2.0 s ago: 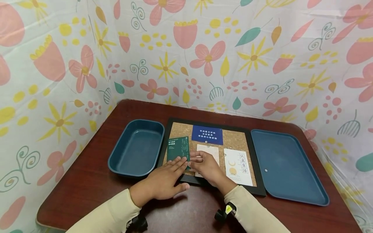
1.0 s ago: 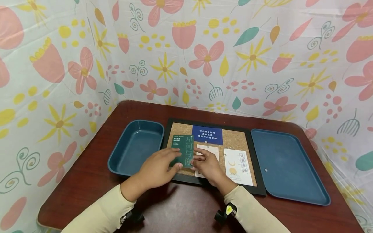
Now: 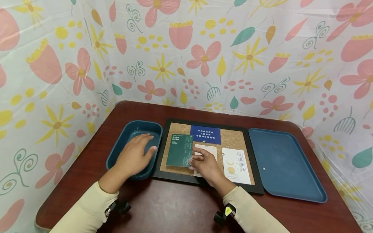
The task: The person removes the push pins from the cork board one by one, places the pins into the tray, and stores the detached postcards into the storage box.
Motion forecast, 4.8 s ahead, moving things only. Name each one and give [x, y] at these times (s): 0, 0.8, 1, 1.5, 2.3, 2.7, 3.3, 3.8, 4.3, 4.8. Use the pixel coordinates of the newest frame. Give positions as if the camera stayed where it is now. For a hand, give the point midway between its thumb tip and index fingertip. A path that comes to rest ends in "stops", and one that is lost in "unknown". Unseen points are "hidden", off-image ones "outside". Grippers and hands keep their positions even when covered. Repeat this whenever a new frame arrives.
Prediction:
dark green postcard: [180, 151] [180, 151] [180, 151] [181, 151] [178, 148] [176, 149] [170, 149] [168, 149] [164, 148] [160, 148]
left hand: [160, 142] [126, 134] [125, 138] [127, 141] stops
right hand: [197, 155] [196, 155] [197, 156] [197, 155] [195, 154] [192, 154] [187, 154] [185, 153] [181, 153] [177, 153]

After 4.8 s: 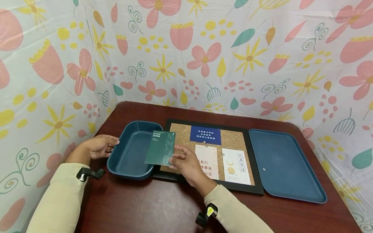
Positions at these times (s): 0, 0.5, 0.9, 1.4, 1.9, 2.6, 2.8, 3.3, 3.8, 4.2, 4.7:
dark green postcard: [160, 148] [157, 148] [154, 148] [152, 148] [152, 153] [152, 153] [152, 153] [150, 153] [144, 156] [141, 155] [141, 155]
right hand: [177, 153] [174, 153] [171, 153] [168, 153] [166, 154] [163, 155] [163, 157] [163, 155] [160, 159] [167, 156] [180, 154]

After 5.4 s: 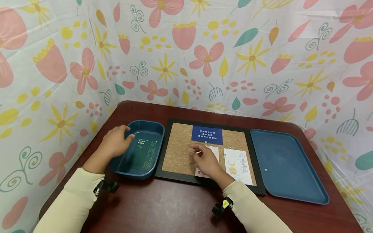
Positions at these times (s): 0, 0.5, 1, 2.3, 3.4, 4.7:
left hand: [138, 132] [163, 138] [185, 158] [208, 183] unknown
right hand: [196, 149] [205, 149] [208, 148] [214, 146] stops

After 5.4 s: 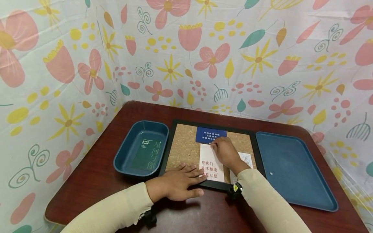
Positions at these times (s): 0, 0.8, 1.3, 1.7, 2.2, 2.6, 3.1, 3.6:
small metal push pin: [212, 145] [212, 146] [213, 146] [214, 146] [217, 147] [222, 148] [226, 149] [230, 150]
right hand: [218, 146] [219, 147] [221, 146] [219, 146] [223, 147] [228, 149] [232, 150] [237, 151]

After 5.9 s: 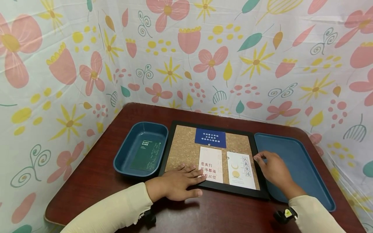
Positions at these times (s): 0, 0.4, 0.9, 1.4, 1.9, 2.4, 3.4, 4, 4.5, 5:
small metal push pin: [254, 158] [258, 159] [262, 161] [267, 163] [267, 164] [265, 163] hidden hidden [265, 169] [265, 169]
right hand: [261, 158] [265, 160] [269, 161] [274, 164] [274, 164] [271, 163] [256, 164] [246, 164] [236, 164] [230, 166]

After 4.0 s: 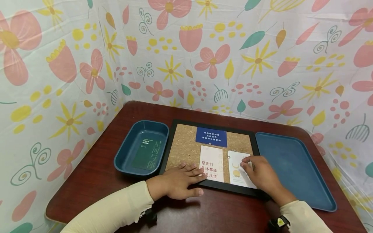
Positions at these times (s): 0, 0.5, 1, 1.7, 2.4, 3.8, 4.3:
right hand: [247, 163] [237, 164] [231, 166] [227, 166] [226, 165] [226, 159] [227, 162]

